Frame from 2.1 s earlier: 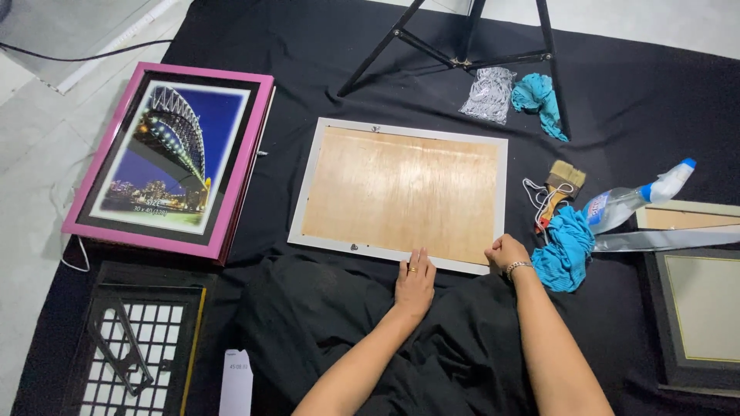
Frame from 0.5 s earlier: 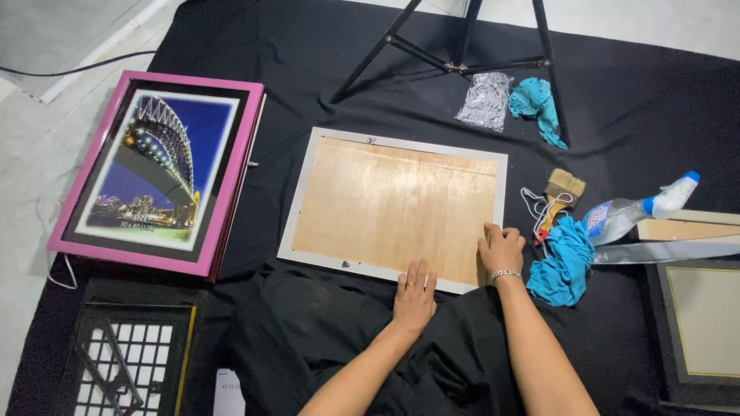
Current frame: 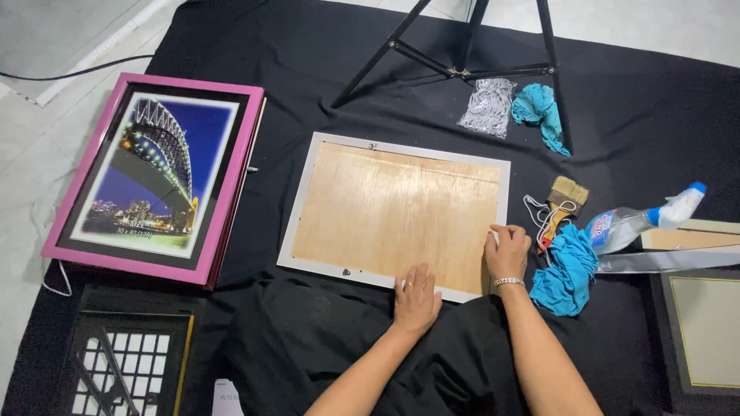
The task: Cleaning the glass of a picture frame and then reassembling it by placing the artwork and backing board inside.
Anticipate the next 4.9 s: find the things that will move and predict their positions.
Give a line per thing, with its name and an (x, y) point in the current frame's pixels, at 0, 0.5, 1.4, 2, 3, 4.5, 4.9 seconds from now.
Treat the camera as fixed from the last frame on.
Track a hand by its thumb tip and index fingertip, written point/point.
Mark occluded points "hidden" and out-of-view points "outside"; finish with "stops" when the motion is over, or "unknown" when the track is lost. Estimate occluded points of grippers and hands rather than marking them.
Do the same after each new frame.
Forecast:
left hand: (438, 294)/(432, 276) (428, 252)/(415, 228) stops
right hand: (491, 236)/(493, 230) (501, 186)/(504, 177) (490, 160)/(497, 165) (494, 160)/(498, 169) (497, 169)/(492, 167) (495, 170)/(495, 160) (494, 170)/(494, 159)

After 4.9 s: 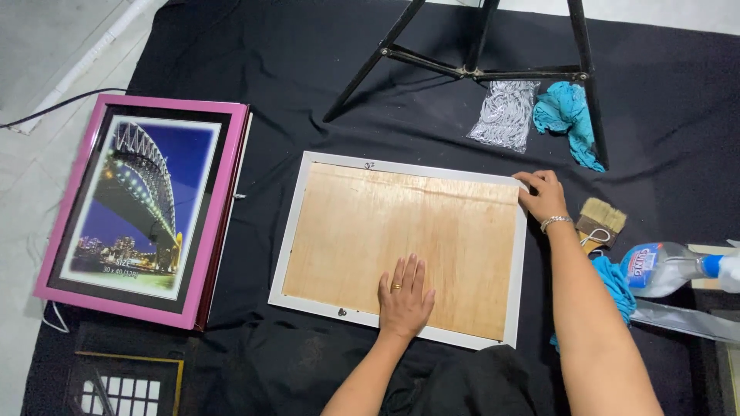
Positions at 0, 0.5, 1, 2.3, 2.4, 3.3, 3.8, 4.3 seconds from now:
white picture frame with wooden backing: (401, 247) (402, 244) (403, 245) (399, 244) (400, 243) (398, 245) (408, 253) (402, 292)
left hand: (433, 291)/(423, 263) (434, 291)/(423, 264) (436, 291)/(425, 266) (437, 294)/(424, 266) (437, 293)/(425, 264) (312, 283)/(276, 275) (349, 323)/(318, 289) (369, 372)/(352, 345)
right hand: (516, 188)/(515, 175) (511, 194)/(515, 184) (518, 196)/(523, 181) (422, 242)/(430, 208) (432, 254)/(432, 225) (462, 329)/(486, 297) (473, 324)/(489, 314) (495, 359)/(504, 344)

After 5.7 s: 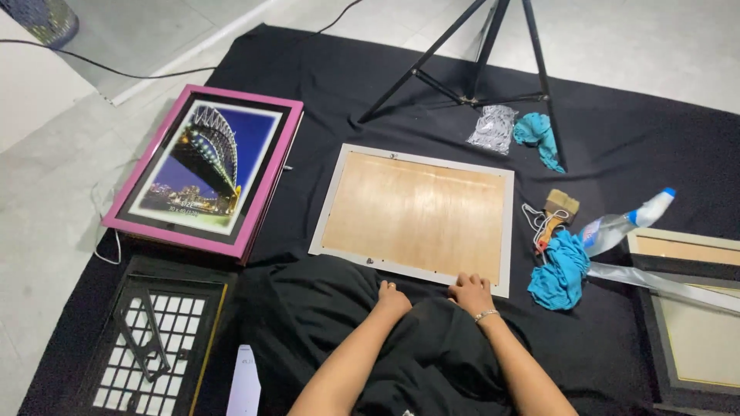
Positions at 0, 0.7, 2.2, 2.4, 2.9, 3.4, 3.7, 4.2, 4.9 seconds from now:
white picture frame with wooden backing: (416, 215) (422, 210) (419, 208) (417, 208) (432, 209) (432, 210) (430, 209) (424, 203) (423, 203)
left hand: (413, 310)/(403, 304) (388, 281)/(367, 284) (317, 238)/(303, 236) (316, 241)/(311, 236) (329, 241)/(324, 242) (337, 238)/(326, 242) (334, 236)/(324, 241) (395, 253)/(387, 229) (396, 254)/(379, 223)
right hand: (449, 301)/(451, 294) (446, 295)/(446, 300) (506, 271)/(518, 270) (500, 271)/(514, 270) (515, 270)/(530, 270) (510, 266)/(528, 271) (509, 265)/(527, 270) (491, 261)/(502, 248) (522, 246)/(527, 236)

